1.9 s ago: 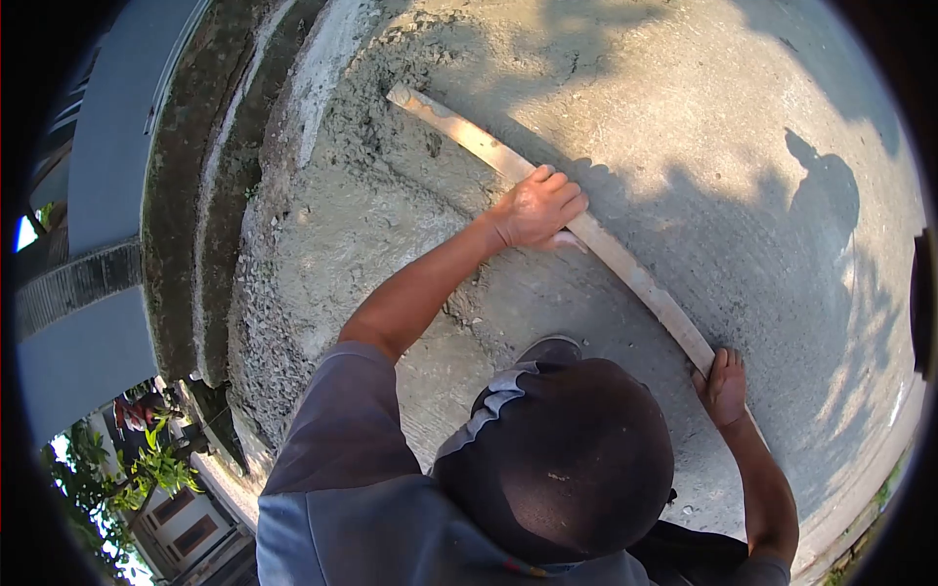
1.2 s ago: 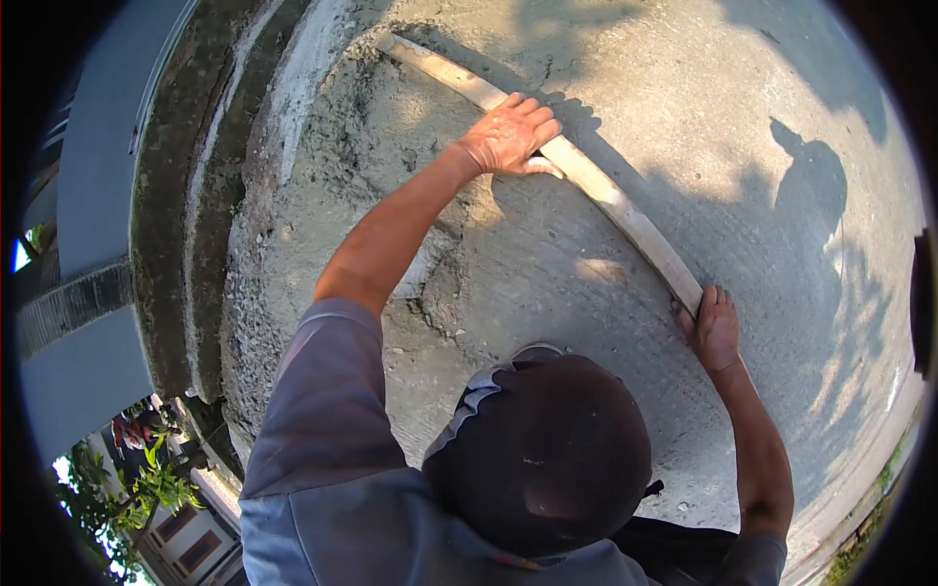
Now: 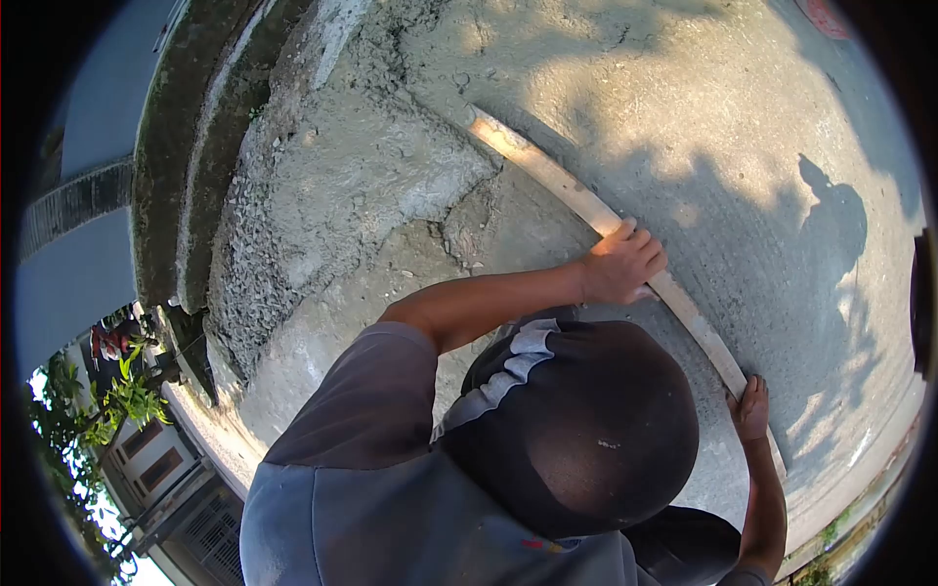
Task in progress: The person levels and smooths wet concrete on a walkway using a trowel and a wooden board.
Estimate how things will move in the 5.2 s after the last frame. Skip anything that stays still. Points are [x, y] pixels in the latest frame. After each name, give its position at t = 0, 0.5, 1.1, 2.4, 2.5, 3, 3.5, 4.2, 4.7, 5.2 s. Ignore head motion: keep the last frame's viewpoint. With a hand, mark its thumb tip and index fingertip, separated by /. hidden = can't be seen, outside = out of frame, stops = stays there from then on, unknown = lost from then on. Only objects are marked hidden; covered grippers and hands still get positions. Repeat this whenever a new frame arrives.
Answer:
long wooden board: [649, 270] [623, 236] [647, 272] [654, 354] [625, 324] [634, 343] [591, 279] [579, 282] [592, 225] [572, 240]
left hand: [651, 297]/[659, 258] [602, 245]/[607, 199] [569, 240]/[589, 185] [636, 363]/[644, 348] [594, 333]/[598, 309] [596, 348]/[605, 328] [566, 292]/[563, 255] [552, 286]/[554, 254] [537, 200]/[537, 164] [520, 214]/[523, 178]
right hand: [730, 394]/[747, 382] [703, 360]/[722, 349] [704, 371]/[724, 362] [716, 445]/[734, 434] [707, 427]/[725, 411] [710, 436]/[726, 414] [688, 384]/[704, 373] [669, 388]/[689, 374] [667, 341]/[688, 334] [653, 348]/[675, 341]

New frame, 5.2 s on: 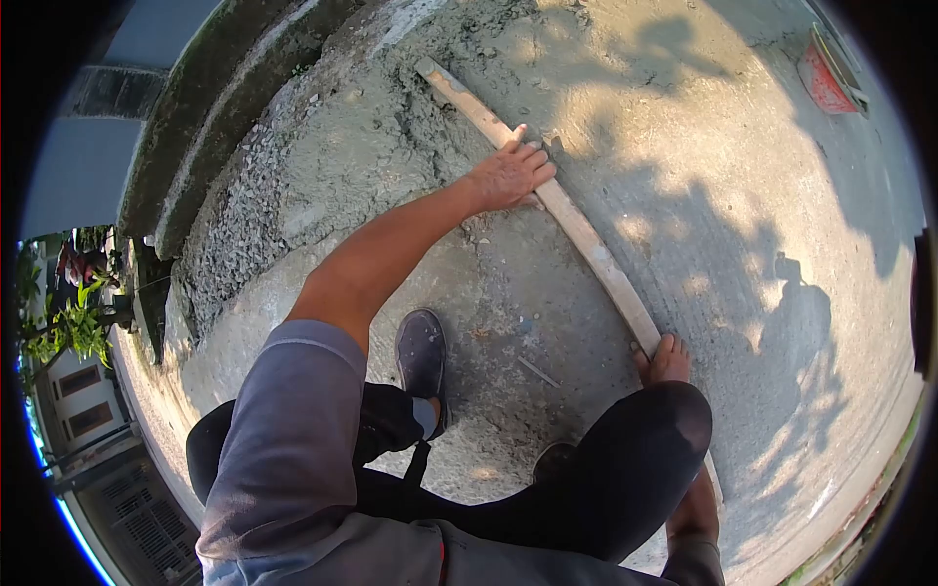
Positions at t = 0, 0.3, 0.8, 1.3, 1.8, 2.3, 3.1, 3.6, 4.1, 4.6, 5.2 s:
long wooden board: [579, 231] [573, 261] [576, 217] [609, 209] [611, 290] [617, 267] [598, 298] [610, 278] [617, 240] [626, 228] [636, 232]
left hand: [538, 197]/[549, 165] [543, 252]/[558, 220] [516, 157]/[524, 131] [565, 167]/[573, 130] [590, 291]/[602, 259] [596, 256]/[612, 236] [578, 287]/[593, 270] [587, 251]/[602, 232] [589, 200]/[605, 178] [599, 182]/[617, 158] [605, 173]/[628, 147]
right hand: [637, 353]/[659, 348] [648, 386]/[667, 380] [621, 321]/[645, 313] [643, 321]/[667, 318] [645, 389]/[665, 388] [662, 417]/[683, 407] [647, 419]/[667, 410] [641, 406]/[660, 398] [639, 386]/[662, 378] [636, 369]/[659, 362] [642, 363]/[663, 359]

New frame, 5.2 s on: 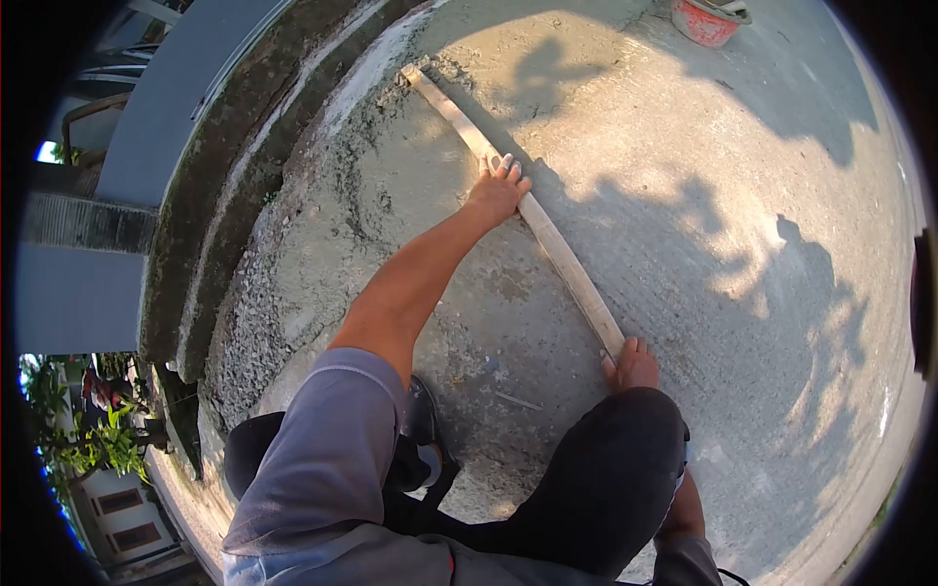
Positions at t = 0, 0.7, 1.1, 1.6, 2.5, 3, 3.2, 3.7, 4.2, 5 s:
long wooden board: [555, 248] [560, 215] [568, 295] [555, 305] [506, 289] [550, 346] [499, 305] [600, 342] [527, 325] [493, 273]
left hand: [515, 209]/[527, 180] [526, 187]/[537, 156] [548, 300]/[568, 266] [536, 313]/[548, 279] [486, 296]/[490, 261] [529, 355]/[537, 322] [470, 302]/[471, 268] [597, 368]/[606, 343] [504, 328]/[505, 295] [454, 259]/[455, 224]
right hand: [606, 360]/[626, 349] [608, 338]/[629, 330] [628, 424]/[650, 415] [622, 413]/[639, 401] [603, 382]/[614, 365] [658, 443]/[671, 428] [605, 381]/[618, 365] [702, 451]/[719, 432] [616, 406]/[642, 384] [578, 365]/[599, 355]

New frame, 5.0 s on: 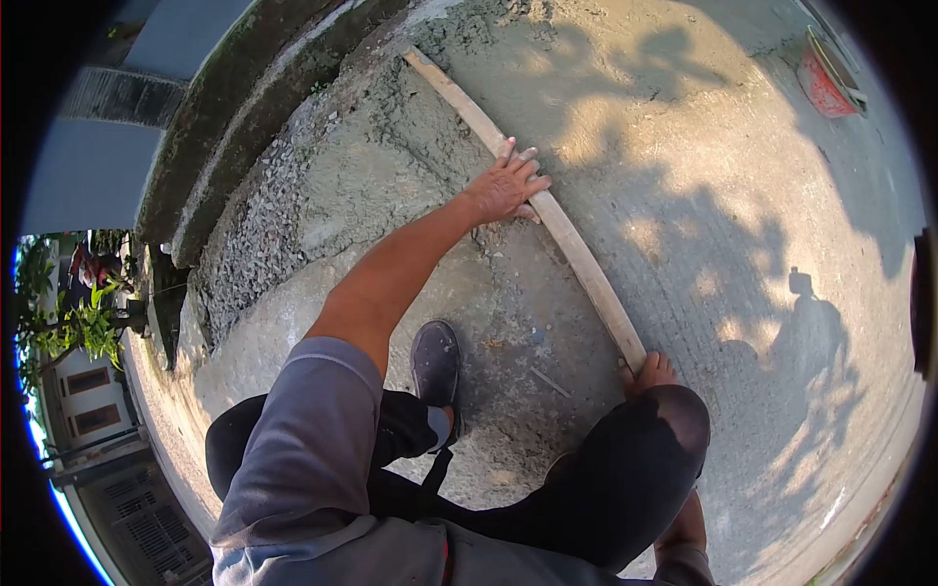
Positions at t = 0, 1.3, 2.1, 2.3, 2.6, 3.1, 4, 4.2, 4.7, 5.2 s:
long wooden board: [572, 245] [598, 322] [671, 295] [684, 300] [682, 288] [648, 273] [625, 201] [623, 172] [641, 157] [650, 142]
left hand: [534, 216]/[545, 179] [574, 315]/[591, 291] [649, 266]/[674, 232] [636, 255]/[672, 222] [634, 225]/[670, 187] [625, 253]/[638, 220] [592, 177]/[605, 146] [589, 152]/[592, 120] [607, 129]/[607, 98] [613, 116]/[617, 84]
right hand: [622, 367]/[644, 363] [678, 475]/[688, 470] [684, 442]/[692, 437] [689, 437]/[700, 429] [693, 437]/[709, 430] [688, 439]/[709, 423] [694, 345]/[717, 334] [691, 308]/[714, 308] [689, 289]/[713, 293] [693, 268]/[718, 275]

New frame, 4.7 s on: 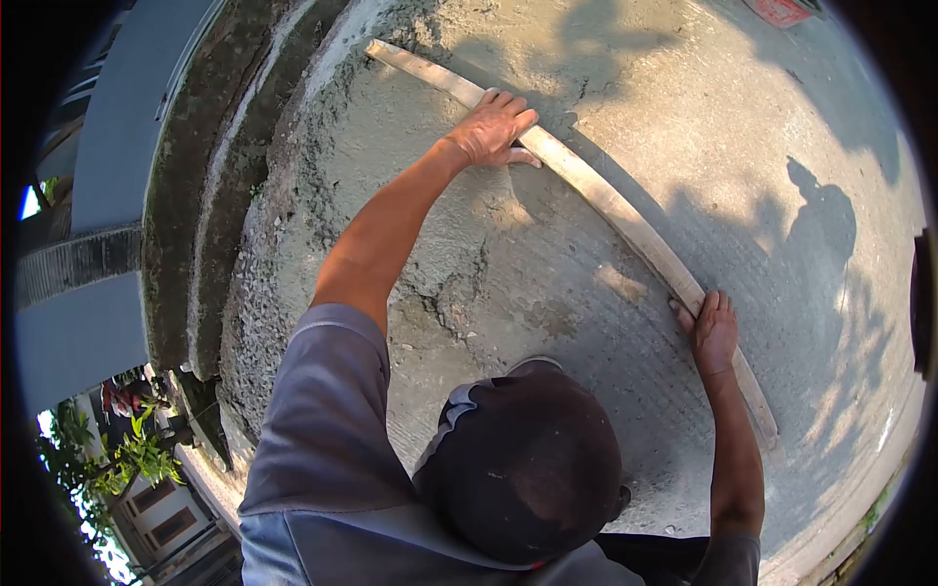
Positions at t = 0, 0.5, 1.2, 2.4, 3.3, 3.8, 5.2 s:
long wooden board: [586, 182] [591, 159] [594, 166] [689, 210] [620, 181] [719, 258] [568, 177]
left hand: [537, 162]/[527, 122] [541, 140]/[533, 97] [560, 153]/[558, 106] [669, 211]/[674, 158] [598, 184]/[597, 132] [711, 282]/[726, 237] [532, 176]/[517, 128]
right hand: [677, 311]/[705, 306] [677, 288]/[706, 287] [670, 315]/[700, 317] [718, 373]/[742, 378] [664, 292]/[694, 296] [733, 422]/[760, 421] [676, 308]/[706, 304]

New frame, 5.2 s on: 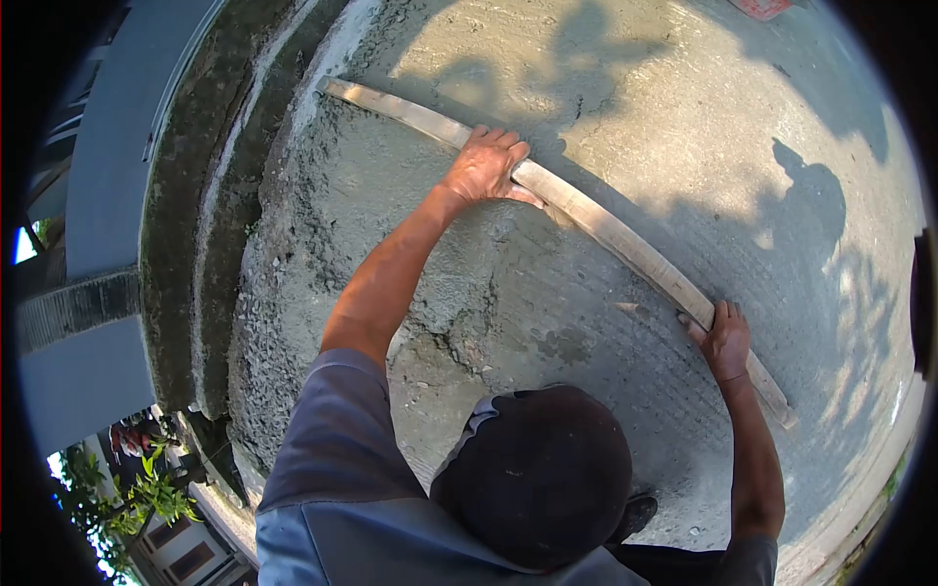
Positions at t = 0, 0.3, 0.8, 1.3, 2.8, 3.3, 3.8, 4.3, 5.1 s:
long wooden board: [572, 204] [615, 210] [550, 237] [630, 222] [595, 232] [750, 266] [707, 157] [608, 150] [664, 141]
left hand: [536, 206]/[517, 157] [593, 222]/[585, 167] [503, 238]/[486, 188] [613, 247]/[598, 194] [565, 237]/[553, 179] [741, 290]/[757, 251] [681, 155]/[687, 105] [558, 143]/[545, 91] [630, 129]/[632, 79]
right hand: [686, 323]/[716, 316] [710, 354]/[737, 352] [667, 339]/[696, 324] [729, 359]/[755, 356] [695, 359]/[722, 354] [738, 434]/[756, 440] [750, 319]/[772, 327] [703, 266]/[732, 263] [728, 286]/[754, 291]

